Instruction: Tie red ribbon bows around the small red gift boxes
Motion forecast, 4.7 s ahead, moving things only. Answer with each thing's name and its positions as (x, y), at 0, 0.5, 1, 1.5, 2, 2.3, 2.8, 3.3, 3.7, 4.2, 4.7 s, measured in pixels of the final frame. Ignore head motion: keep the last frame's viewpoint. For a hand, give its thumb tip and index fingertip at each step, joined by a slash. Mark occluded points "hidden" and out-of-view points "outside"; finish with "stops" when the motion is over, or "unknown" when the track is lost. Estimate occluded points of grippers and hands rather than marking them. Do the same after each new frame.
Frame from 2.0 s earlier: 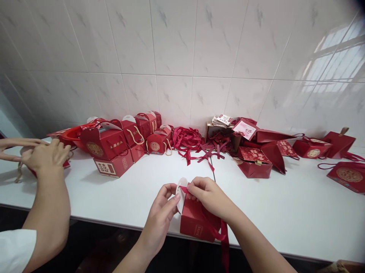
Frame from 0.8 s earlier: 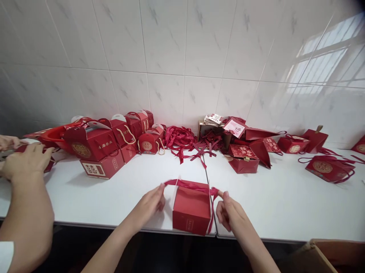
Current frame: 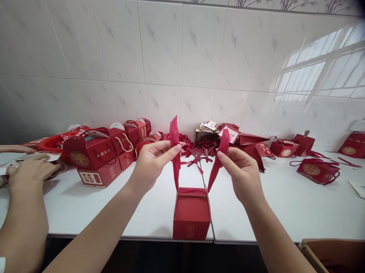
small red gift box with gold lettering: (192, 215) (189, 218) (191, 221) (191, 219) (192, 212) (193, 212) (194, 214) (190, 217) (189, 218) (192, 224) (191, 224)
red satin ribbon: (192, 192) (191, 194) (194, 155) (189, 163) (192, 197) (192, 196) (193, 199) (191, 202) (191, 203) (194, 204) (195, 203)
left hand: (182, 147)/(183, 143) (182, 141)/(184, 140) (198, 157)/(187, 149) (187, 154)/(191, 149) (148, 198)/(151, 195) (159, 192)/(158, 191) (186, 201)/(176, 196) (188, 201)/(173, 203) (175, 198)/(167, 207) (187, 203)/(195, 209) (188, 204)/(198, 208)
right hand: (219, 154)/(218, 152) (223, 145)/(220, 144) (201, 159)/(192, 154) (209, 167)/(195, 167) (260, 210)/(266, 225) (246, 198)/(247, 189) (205, 197)/(202, 182) (205, 203)/(200, 191) (218, 207)/(225, 221) (190, 204)/(191, 214) (201, 211)/(201, 212)

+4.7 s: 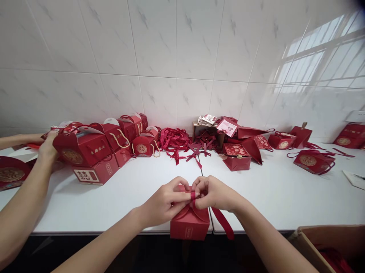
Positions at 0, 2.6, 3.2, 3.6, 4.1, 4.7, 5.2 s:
small red gift box with rope handles: (144, 146) (164, 159) (175, 161) (178, 162) (179, 164) stops
red satin ribbon: hidden hidden (234, 124) (237, 134) (205, 163) (205, 165) (198, 166)
left hand: (186, 199)/(196, 202) (158, 159)/(157, 155) (169, 165)/(168, 159) (171, 154)/(173, 153) (177, 160)/(181, 157) (178, 162)/(183, 157) (177, 155)/(180, 153)

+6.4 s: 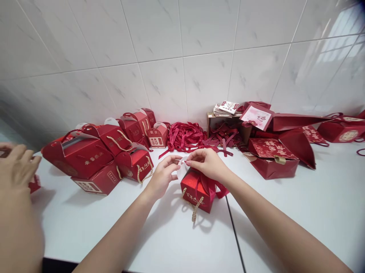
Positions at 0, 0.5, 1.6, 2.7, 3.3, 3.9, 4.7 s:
small red gift box with rope handles: (198, 190) (204, 195) (206, 207) (205, 209) (209, 235) (212, 260) (208, 263)
red satin ribbon: (210, 184) (209, 185) (206, 189) (206, 184) (209, 195) (210, 203) (202, 161)
left hand: (181, 166)/(182, 160) (183, 165)/(182, 171) (188, 182)/(179, 190) (176, 187)/(180, 182) (162, 137)/(166, 132) (187, 111)/(193, 111) (193, 133)/(198, 159)
right hand: (187, 164)/(187, 165) (185, 170)/(183, 170) (219, 194)/(231, 199) (234, 195)/(231, 214) (272, 142)/(262, 142) (255, 106)/(244, 115) (230, 150)/(206, 151)

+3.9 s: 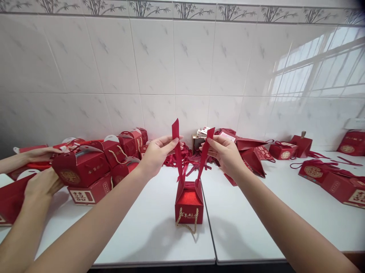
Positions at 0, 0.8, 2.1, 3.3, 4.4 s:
small red gift box with rope handles: (189, 203) (188, 205) (192, 203) (194, 220) (191, 214)
red satin ribbon: (190, 183) (187, 162) (192, 190) (193, 202) (192, 200)
left hand: (180, 138)/(183, 138) (183, 148)/(185, 160) (181, 189)/(176, 190) (189, 202)/(196, 208) (177, 196)/(174, 201)
right hand: (207, 138)/(207, 141) (199, 157)/(189, 158) (202, 188)/(202, 180) (198, 210)/(197, 210) (212, 204)/(213, 195)

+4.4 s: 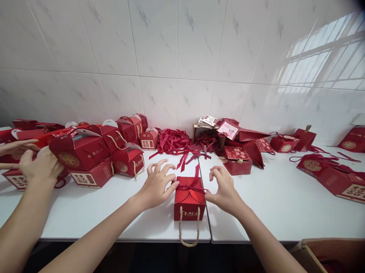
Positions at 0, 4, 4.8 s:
small red gift box with rope handles: (128, 161) (174, 152) (174, 152)
left hand: (176, 182)/(173, 187) (181, 150)/(178, 156) (181, 143)/(182, 149)
right hand: (210, 191)/(212, 183) (187, 153)/(192, 157) (185, 148)/(184, 145)

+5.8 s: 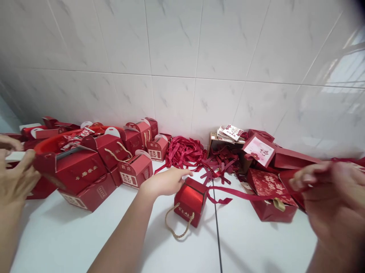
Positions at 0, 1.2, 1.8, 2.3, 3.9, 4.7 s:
small red gift box with rope handles: (190, 202) (208, 214) (205, 213) (206, 208) (200, 226) (197, 223)
red satin ribbon: (231, 192) (228, 217) (227, 221) (208, 194) (202, 204) (199, 201)
left hand: (181, 182)/(189, 180) (197, 200)/(195, 195) (195, 186)/(192, 191) (168, 170)/(164, 166) (172, 192)/(165, 192) unknown
right hand: (308, 162)/(293, 170) (198, 192)/(208, 201) (196, 189)/(200, 198) (233, 179)/(236, 189) (222, 205)/(242, 211) (235, 208)/(224, 215)

